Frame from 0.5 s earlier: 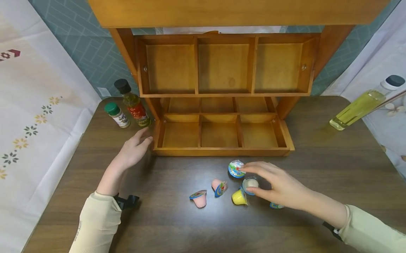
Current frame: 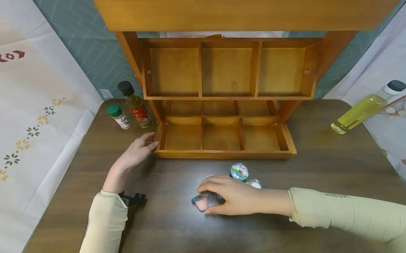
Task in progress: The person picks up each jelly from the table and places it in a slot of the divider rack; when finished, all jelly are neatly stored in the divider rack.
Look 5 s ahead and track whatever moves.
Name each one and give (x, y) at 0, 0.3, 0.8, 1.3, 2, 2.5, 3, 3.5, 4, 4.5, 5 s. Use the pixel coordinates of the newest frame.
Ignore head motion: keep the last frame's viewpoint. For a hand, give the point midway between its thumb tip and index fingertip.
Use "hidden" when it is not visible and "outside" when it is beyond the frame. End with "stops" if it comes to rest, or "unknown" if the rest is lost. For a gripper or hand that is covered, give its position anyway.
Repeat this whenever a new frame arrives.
pink jelly cup: (200, 202) (199, 200) (195, 200) (198, 201) (200, 202) (193, 176) (183, 136) (174, 125) (173, 128) (171, 132) (174, 132)
right hand: (200, 204) (190, 205) (185, 204) (191, 206) (193, 208) (185, 183) (176, 142) (168, 131) stops

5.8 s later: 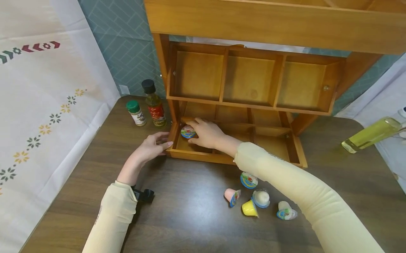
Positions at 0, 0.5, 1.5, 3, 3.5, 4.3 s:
pink jelly cup: (232, 197) (232, 197) (232, 197) (231, 202) (230, 198) (212, 151)
right hand: (185, 132) (199, 142) (229, 195) (226, 206) (223, 202) (204, 154)

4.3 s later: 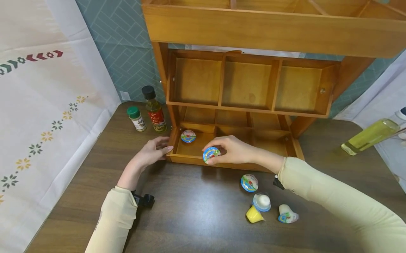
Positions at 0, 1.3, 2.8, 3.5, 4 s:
pink jelly cup: (212, 155) (199, 151) stops
right hand: (204, 158) (195, 152) (213, 154) (238, 183) (244, 185)

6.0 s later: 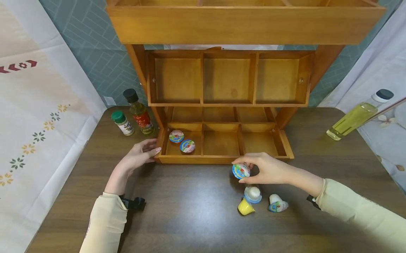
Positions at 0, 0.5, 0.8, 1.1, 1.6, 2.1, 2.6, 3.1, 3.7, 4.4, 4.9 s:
white jelly cup: (241, 171) (231, 149) (224, 135) (219, 128) (214, 133) stops
right hand: (235, 173) (225, 152) (218, 138) (213, 129) (208, 134) (207, 138) (211, 138) (227, 152) (260, 180) (277, 198) (273, 205)

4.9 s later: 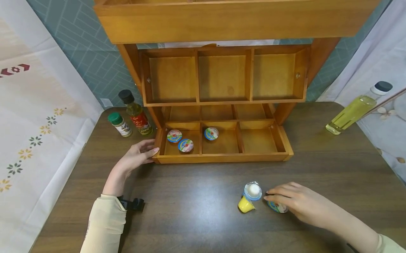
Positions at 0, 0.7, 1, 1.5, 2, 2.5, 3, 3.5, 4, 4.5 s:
white jelly cup: (277, 205) (277, 203) (273, 197) (262, 177) (248, 157) (237, 149) (232, 145) (227, 144) stops
right hand: (273, 202) (270, 203) (271, 198) (259, 177) (245, 159) (234, 151) (229, 147) (225, 145) (223, 145) (227, 145)

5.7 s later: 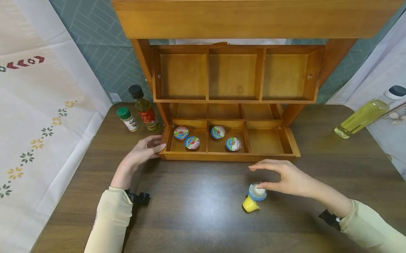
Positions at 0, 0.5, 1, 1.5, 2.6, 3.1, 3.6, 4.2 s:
yellow jelly cup: (251, 204) (251, 204) (251, 204) (251, 205) (255, 197) (262, 174) (263, 153) (262, 137)
right hand: (253, 179) (249, 202) (248, 205) (247, 206) (248, 202) (255, 178) (256, 155) (256, 137)

